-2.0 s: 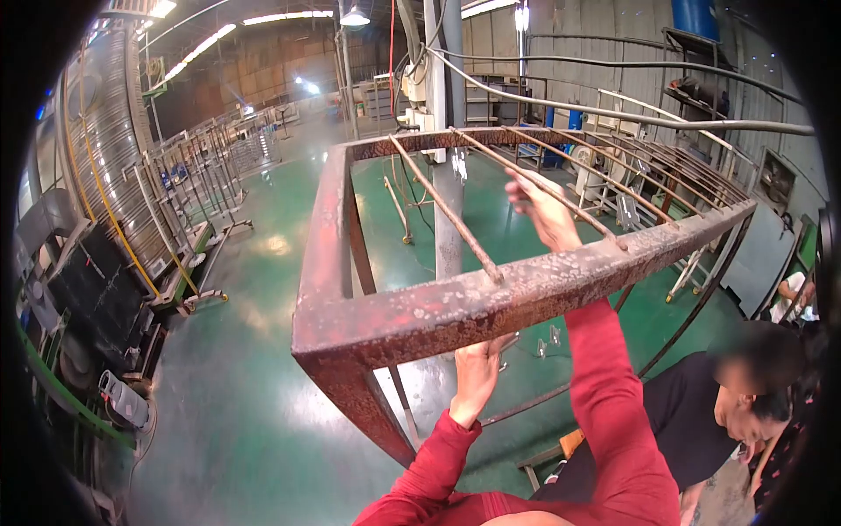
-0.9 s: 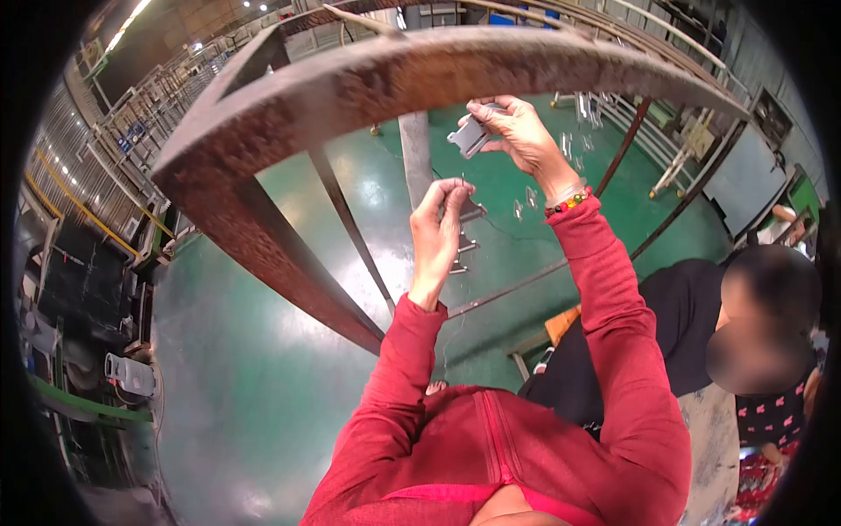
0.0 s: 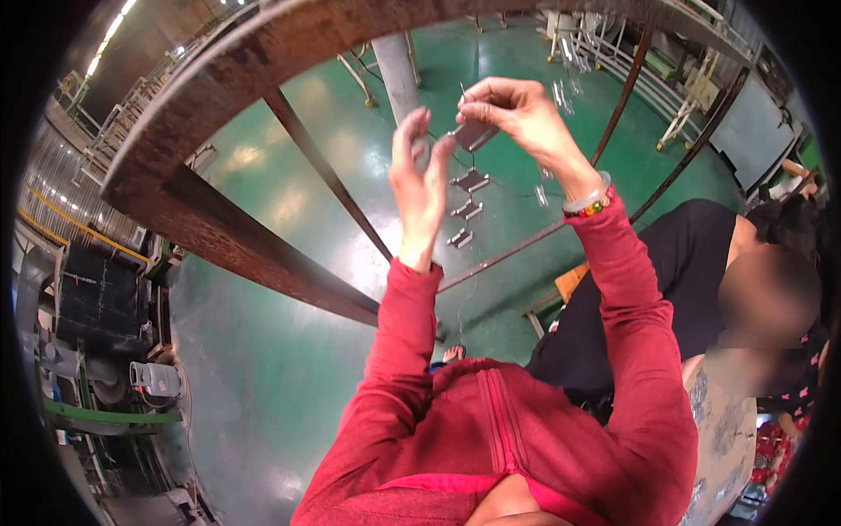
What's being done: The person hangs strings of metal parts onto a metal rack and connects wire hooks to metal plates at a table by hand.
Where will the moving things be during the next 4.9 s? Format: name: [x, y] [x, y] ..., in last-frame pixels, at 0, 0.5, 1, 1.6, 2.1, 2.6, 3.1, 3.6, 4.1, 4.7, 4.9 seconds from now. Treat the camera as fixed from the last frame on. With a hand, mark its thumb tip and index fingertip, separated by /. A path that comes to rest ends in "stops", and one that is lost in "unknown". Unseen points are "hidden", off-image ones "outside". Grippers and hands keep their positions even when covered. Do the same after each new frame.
string of linked metal plates: [468, 200] [455, 190] [460, 201] [465, 213] [445, 187] [462, 212] [485, 225] [497, 194] [542, 282] [584, 388] [590, 473]
slotted metal plate with hook: [473, 133] [452, 146] hidden hidden hidden hidden hidden hidden hidden hidden hidden
slotted metal plate with hook: hidden hidden outside outside [399, 9] [458, 124] [484, 136] [484, 161] hidden hidden hidden
left hand: [440, 133]/[428, 117] [445, 127]/[439, 119] [444, 167]/[443, 156] [455, 182]/[455, 170] [432, 162]/[436, 155] [453, 167]/[456, 164] [478, 173]/[479, 171] [464, 148]/[458, 132] [516, 190]/[519, 182] [570, 374]/[579, 370] [588, 455]/[594, 454]
right hand: [469, 105]/[465, 107] [456, 134]/[453, 119] outside outside outside [448, 89]/[452, 92] [477, 95]/[481, 102] [492, 143]/[489, 140] [514, 199]/[523, 183] [567, 387]/[603, 379] [570, 470]/[616, 477]

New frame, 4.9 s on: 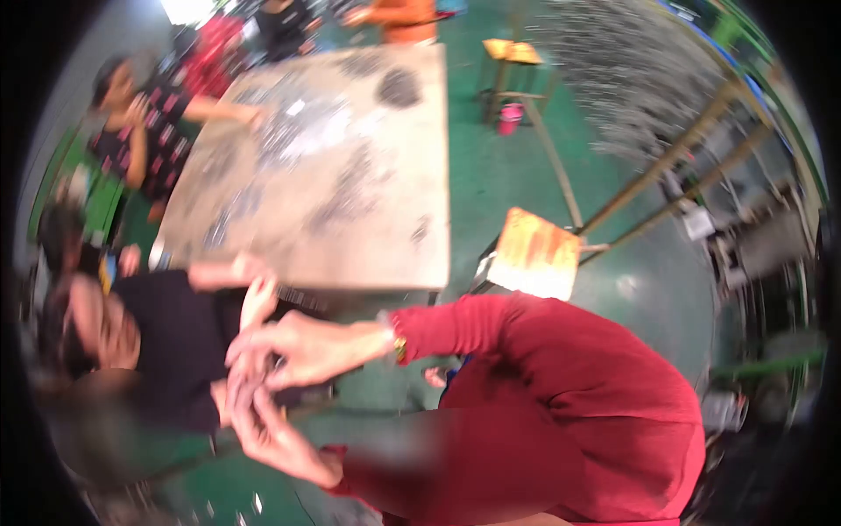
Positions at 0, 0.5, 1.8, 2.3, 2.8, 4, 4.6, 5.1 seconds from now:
string of linked metal plates: [258, 368] [338, 264] [318, 265] hidden hidden [420, 35] outside outside
slotted metal plate with hook: hidden [232, 238] hidden hidden hidden [404, 25] hidden hidden
left hand: [253, 390]/[252, 380] [178, 229]/[181, 218] [150, 150]/[152, 150] [197, 96]/[197, 100] outside outside outside outside
right hand: [271, 390]/[232, 357] [456, 131]/[447, 110] [526, 68]/[522, 55] [417, 79]/[408, 66] [442, 83]/[429, 79] [352, 102]/[347, 109] outside outside

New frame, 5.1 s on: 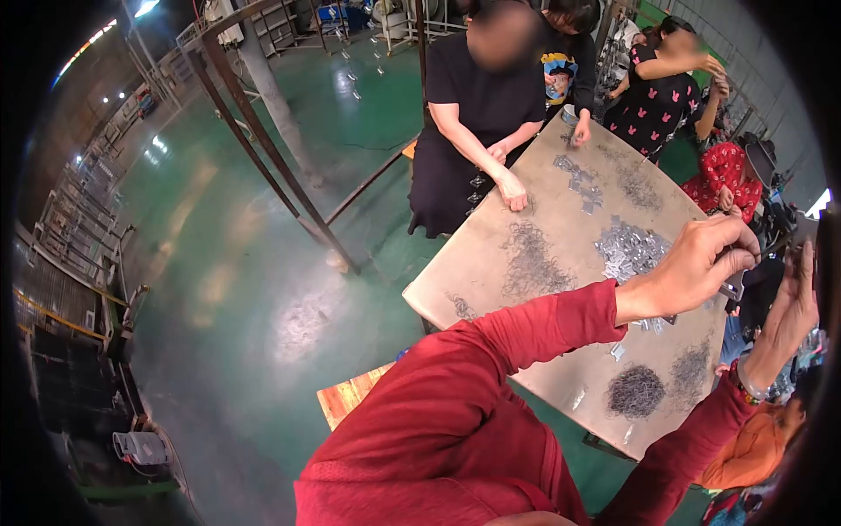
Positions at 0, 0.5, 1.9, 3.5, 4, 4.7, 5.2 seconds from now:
string of linked metal plates: [703, 302] [689, 328] [688, 326] hidden hidden [551, 446] [574, 455]
slotted silver metal plate: [802, 234] [781, 249] [805, 287] hidden hidden [555, 455] [583, 473]
thin wire hook: hidden hidden hidden hidden hidden [579, 450] [601, 468]
left hand: [746, 258]/[747, 252] [741, 269]/[746, 264] [647, 272]/[644, 260] unknown
right hand: [806, 257]/[808, 241] [780, 261]/[786, 241] [802, 326]/[805, 306] unknown

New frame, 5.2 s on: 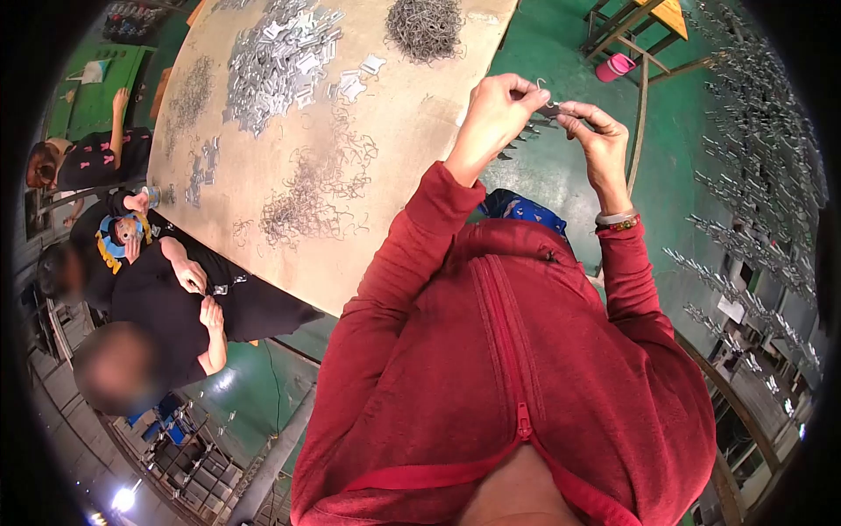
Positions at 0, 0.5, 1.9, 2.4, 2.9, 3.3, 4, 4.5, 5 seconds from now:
string of linked metal plates: [524, 133] [587, 119] [463, 153] [465, 141] [473, 157] [477, 158] [483, 170] [500, 158] [525, 136]
slotted silver metal plate: [552, 113] [578, 112] hidden hidden hidden hidden hidden hidden hidden
slotted silver metal plate: hidden hidden [396, 97] [438, 94] [451, 113] [463, 139] [479, 155] [512, 131] [543, 116]
left hand: [542, 97]/[532, 96] [545, 115]/[545, 113] [438, 151]/[435, 149] [445, 130]/[443, 127] [462, 147]/[458, 140] [321, 223]/[320, 222] [345, 160]/[343, 157] [303, 152]/[300, 151] [338, 114]/[336, 119]
right hand: [560, 121]/[560, 106] [596, 105]/[582, 99] [408, 98]/[390, 95] [454, 95]/[427, 89] [459, 104]/[456, 100] [476, 130]/[471, 125] [499, 148]/[501, 141] [527, 127]/[513, 108] [560, 112]/[548, 95]

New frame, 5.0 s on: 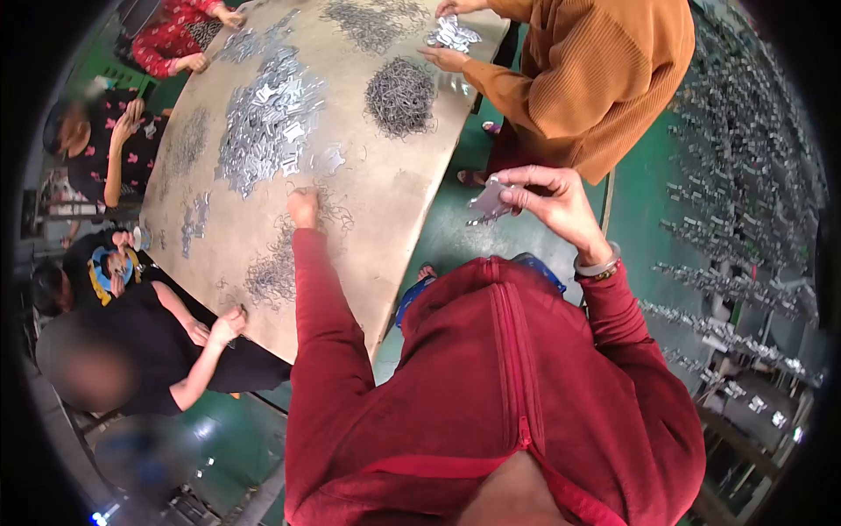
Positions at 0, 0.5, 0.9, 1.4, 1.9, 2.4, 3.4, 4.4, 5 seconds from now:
string of linked metal plates: [485, 212] [499, 219] [520, 220] [641, 226] [735, 342] [758, 437] [761, 382] hidden hidden
slotted silver metal plate: [491, 200] [524, 194] [551, 199] [692, 279] [787, 368] [776, 447] hidden hidden hidden
thin wire hook: hidden [527, 167] [559, 165] [715, 262] [801, 366] hidden hidden hidden hidden
left hand: [320, 186]/[318, 190] [519, 182]/[522, 178] [557, 176]/[558, 171] [740, 237]/[747, 240] [746, 194]/[751, 191] [767, 224]/[770, 220] [750, 200]/[752, 189] [358, 259]/[353, 260] [329, 239]/[324, 230]
right hand: [506, 195]/[497, 179] [539, 198]/[534, 184] [568, 207]/[565, 193] [727, 242]/[735, 231] [794, 370]/[801, 363] unknown

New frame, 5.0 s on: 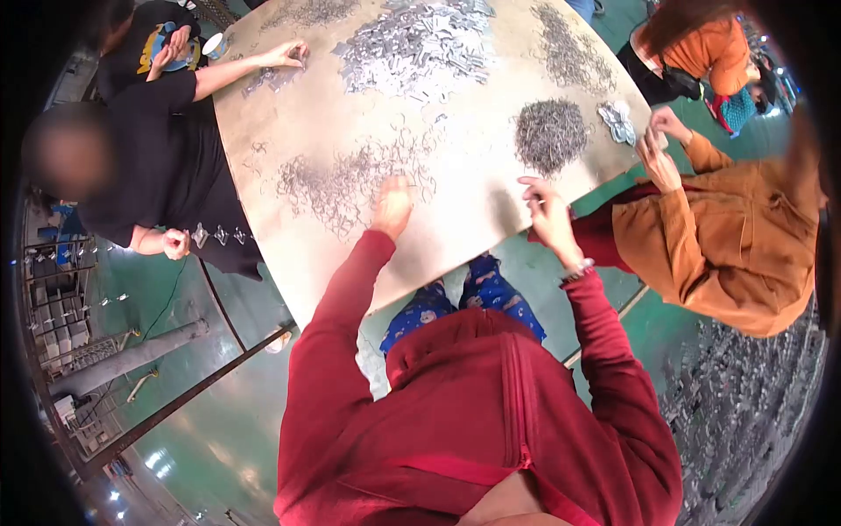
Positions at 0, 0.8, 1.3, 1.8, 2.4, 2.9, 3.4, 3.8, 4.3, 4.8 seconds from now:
thin wire hook: hidden [443, 132] [454, 123] [439, 130] hidden hidden [460, 126] [454, 136] hidden hidden
slotted silver metal plate: hidden [461, 139] [469, 127] [452, 137] [453, 147] [457, 138] [464, 143] [461, 150] [468, 106] [463, 112]
slotted silver metal plate: hidden [462, 116] [462, 116] [462, 116] [446, 126] [446, 108] [446, 96] [443, 104] [458, 72] [458, 84]
left hand: [400, 195]/[402, 183] [445, 131]/[441, 132] [448, 116]/[452, 121] [441, 133]/[441, 132] [442, 144]/[442, 143] [445, 136]/[446, 133] [458, 133]/[455, 132] [454, 144]/[448, 136] [437, 181]/[435, 178] [413, 99]/[414, 99]
right hand: [531, 200]/[521, 188] [459, 136]/[454, 134] [467, 130]/[461, 125] [469, 118]/[469, 108] [456, 138]/[455, 120] [460, 110]/[452, 105] [461, 100]/[450, 87] [461, 105]/[451, 95] [477, 77]/[471, 65] [472, 90]/[466, 78]

